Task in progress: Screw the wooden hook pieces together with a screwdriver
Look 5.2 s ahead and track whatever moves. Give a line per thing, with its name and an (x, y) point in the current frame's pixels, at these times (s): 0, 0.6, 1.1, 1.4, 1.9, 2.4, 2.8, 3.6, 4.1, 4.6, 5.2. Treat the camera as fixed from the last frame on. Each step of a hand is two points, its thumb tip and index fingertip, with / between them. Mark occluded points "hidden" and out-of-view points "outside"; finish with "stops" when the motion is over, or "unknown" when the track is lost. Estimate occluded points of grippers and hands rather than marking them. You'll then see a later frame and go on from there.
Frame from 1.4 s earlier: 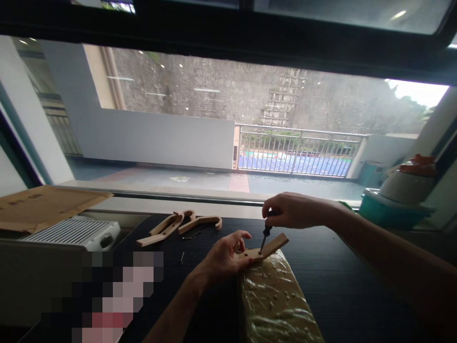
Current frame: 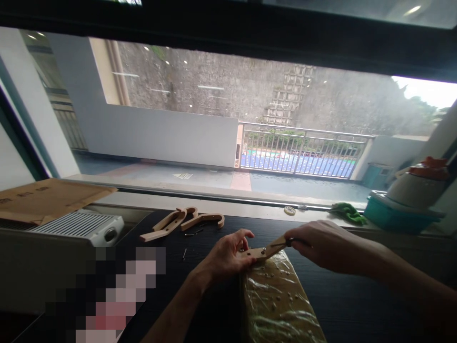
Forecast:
black-handled screwdriver: (287, 241) (273, 257) (273, 256) (284, 232) (276, 237) (273, 234) (272, 234) (268, 234) (269, 231) stops
right hand: (294, 241)/(285, 247) (281, 266)/(269, 258) (282, 268)/(268, 259) (285, 234)/(279, 234) (276, 235)/(275, 239) (273, 235)/(270, 238) (272, 234)/(271, 238) (270, 234)/(268, 239) (263, 228)/(266, 230) (262, 229)/(270, 230) (265, 226)/(270, 229)

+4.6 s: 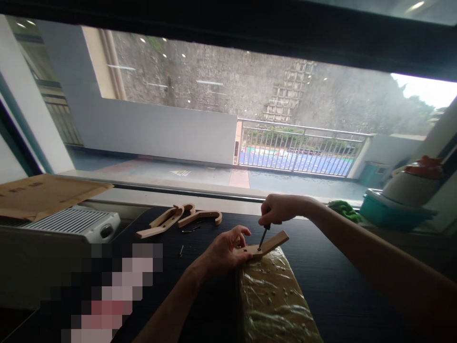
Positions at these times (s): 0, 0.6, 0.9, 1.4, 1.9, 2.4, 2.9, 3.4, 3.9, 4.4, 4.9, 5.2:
right hand: (259, 226)/(267, 228) (262, 224)/(267, 227) (265, 229)/(263, 224) (262, 223)/(265, 224) (265, 225)/(267, 226) (271, 229)/(265, 228) (272, 227)/(266, 225) (266, 227)/(264, 223) (266, 225)/(263, 224) (271, 229)/(266, 229) (265, 231)/(261, 224) (268, 229)/(267, 228)

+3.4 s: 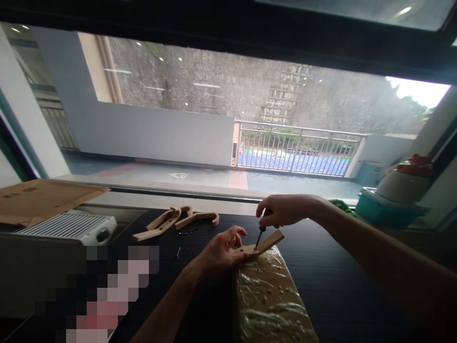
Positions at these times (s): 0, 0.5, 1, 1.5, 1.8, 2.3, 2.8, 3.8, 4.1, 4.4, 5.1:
black-handled screwdriver: (262, 228) (261, 227) (263, 228) (262, 227) (262, 228) (265, 228) (262, 228) (266, 254) stops
right hand: (261, 226)/(260, 222) (261, 224)/(259, 224) (266, 228)/(262, 228) (260, 230)/(257, 223) (263, 228)/(262, 227) (268, 227)/(262, 223) (262, 225)/(266, 229) (273, 265)/(262, 261) (263, 262)/(259, 261) (272, 261)/(270, 263) (275, 262)/(275, 268)

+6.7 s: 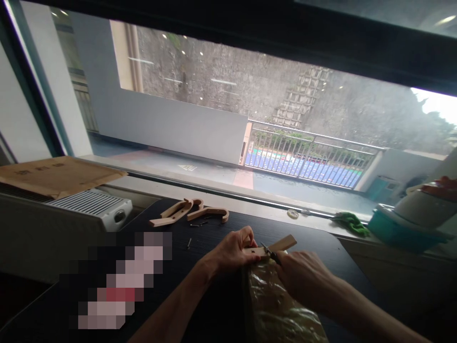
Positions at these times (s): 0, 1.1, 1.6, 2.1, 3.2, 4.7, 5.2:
black-handled screwdriver: (274, 256) (281, 234) (278, 233) (274, 233) (277, 233) stops
left hand: (264, 258)/(255, 248) (262, 258)/(259, 240) stops
right hand: (277, 263)/(279, 272) (283, 234)/(284, 237) (281, 231)/(280, 233) (271, 227)/(274, 232) (281, 233)/(279, 234) (277, 222)/(276, 226) (278, 223)/(274, 225)

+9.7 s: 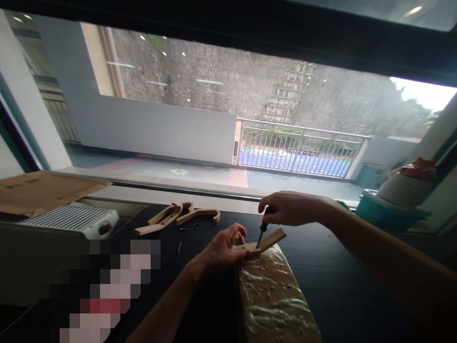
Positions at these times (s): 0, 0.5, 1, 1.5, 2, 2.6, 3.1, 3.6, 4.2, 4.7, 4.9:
left hand: (251, 253)/(247, 239) (251, 253)/(247, 239) (250, 254)/(247, 239) (250, 254)/(247, 239) (250, 253)/(247, 239) (250, 253)/(247, 239) (250, 253)/(247, 239) (251, 254)/(247, 239) (246, 258)/(247, 242) (246, 252)/(247, 233) (254, 254)/(255, 249)
right hand: (264, 220)/(262, 219) (259, 218)/(261, 222) (260, 217)/(259, 222) (260, 218)/(260, 220) (256, 218)/(260, 221) (260, 217)/(263, 223) (265, 222)/(262, 227) (260, 220)/(262, 217) (267, 214)/(259, 210) stops

